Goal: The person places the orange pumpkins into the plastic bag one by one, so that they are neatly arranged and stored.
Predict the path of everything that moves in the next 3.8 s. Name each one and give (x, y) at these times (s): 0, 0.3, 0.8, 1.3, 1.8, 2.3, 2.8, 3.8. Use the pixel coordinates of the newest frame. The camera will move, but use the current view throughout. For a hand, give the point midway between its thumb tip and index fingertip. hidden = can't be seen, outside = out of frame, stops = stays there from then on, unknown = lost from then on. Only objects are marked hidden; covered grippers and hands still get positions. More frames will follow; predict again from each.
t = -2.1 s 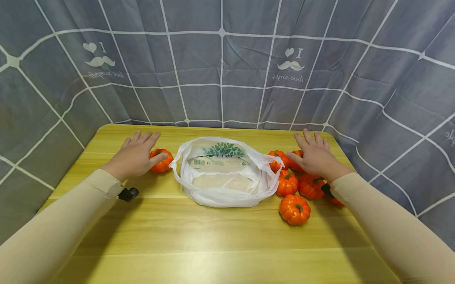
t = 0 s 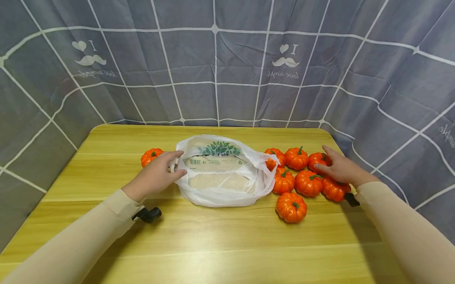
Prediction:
small orange pumpkin: (318, 163) (318, 163) (318, 163) (318, 162) (318, 162) (318, 162) (319, 159) (280, 139)
right hand: (317, 156) (316, 157) (314, 160) (314, 161) (314, 161) (314, 161) (316, 157) (276, 136)

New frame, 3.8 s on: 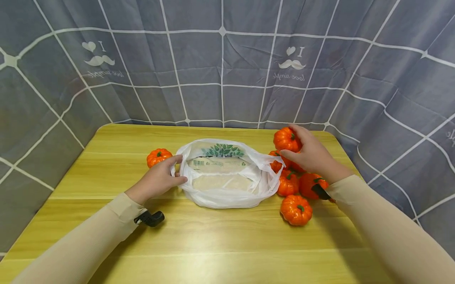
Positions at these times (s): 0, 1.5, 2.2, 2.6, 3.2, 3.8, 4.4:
small orange pumpkin: (287, 141) (210, 155) (202, 163) stops
right hand: (282, 138) (205, 153) (198, 162) (194, 164) (193, 164) (193, 164) (200, 158)

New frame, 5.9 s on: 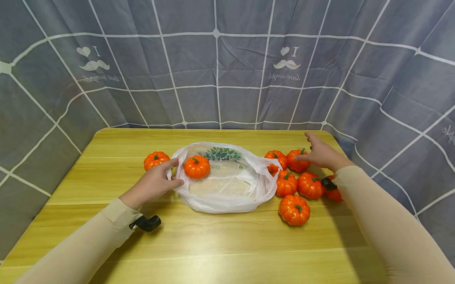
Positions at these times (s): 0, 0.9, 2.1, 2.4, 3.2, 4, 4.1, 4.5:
small orange pumpkin: (298, 161) (298, 161) (298, 160) (297, 159) (298, 160) (304, 141) (302, 138) (284, 132)
right hand: (298, 145) (300, 158) unknown

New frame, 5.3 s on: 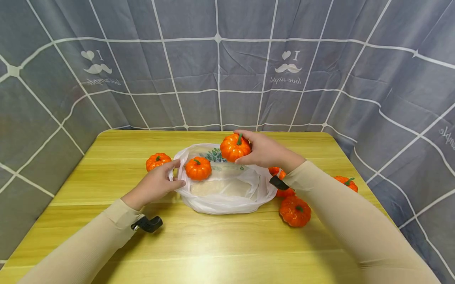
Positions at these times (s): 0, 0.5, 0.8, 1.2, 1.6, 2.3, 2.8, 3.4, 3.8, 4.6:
small orange pumpkin: (235, 148) (225, 160) (225, 164) (224, 166) stops
right hand: (232, 147) (222, 159) (221, 163) (221, 165) (221, 167) (221, 168) (221, 168) (225, 166) (239, 150) (276, 140)

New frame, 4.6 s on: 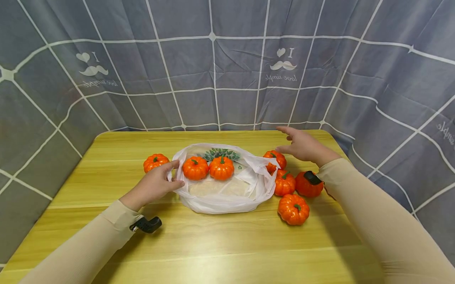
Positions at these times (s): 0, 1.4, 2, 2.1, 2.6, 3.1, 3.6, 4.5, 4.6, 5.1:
small orange pumpkin: (274, 161) (274, 161) (275, 161) (275, 161) (275, 161) (275, 161) (275, 160) (278, 146) (277, 143) (258, 143)
right hand: (273, 138) (269, 157) (272, 158) (273, 158) (274, 159) (273, 158) (273, 158) (274, 145) (273, 141) (255, 140)

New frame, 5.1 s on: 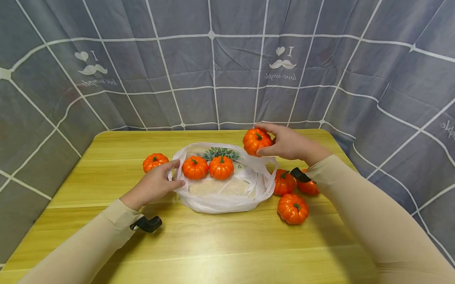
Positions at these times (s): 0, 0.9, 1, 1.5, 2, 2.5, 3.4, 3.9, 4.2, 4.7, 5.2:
small orange pumpkin: (257, 142) (240, 167) (242, 167) (245, 164) stops
right hand: (254, 139) (236, 165) (237, 165) (242, 161) (246, 161) (247, 162) (247, 160) (247, 160) (248, 156) (281, 143) (324, 161)

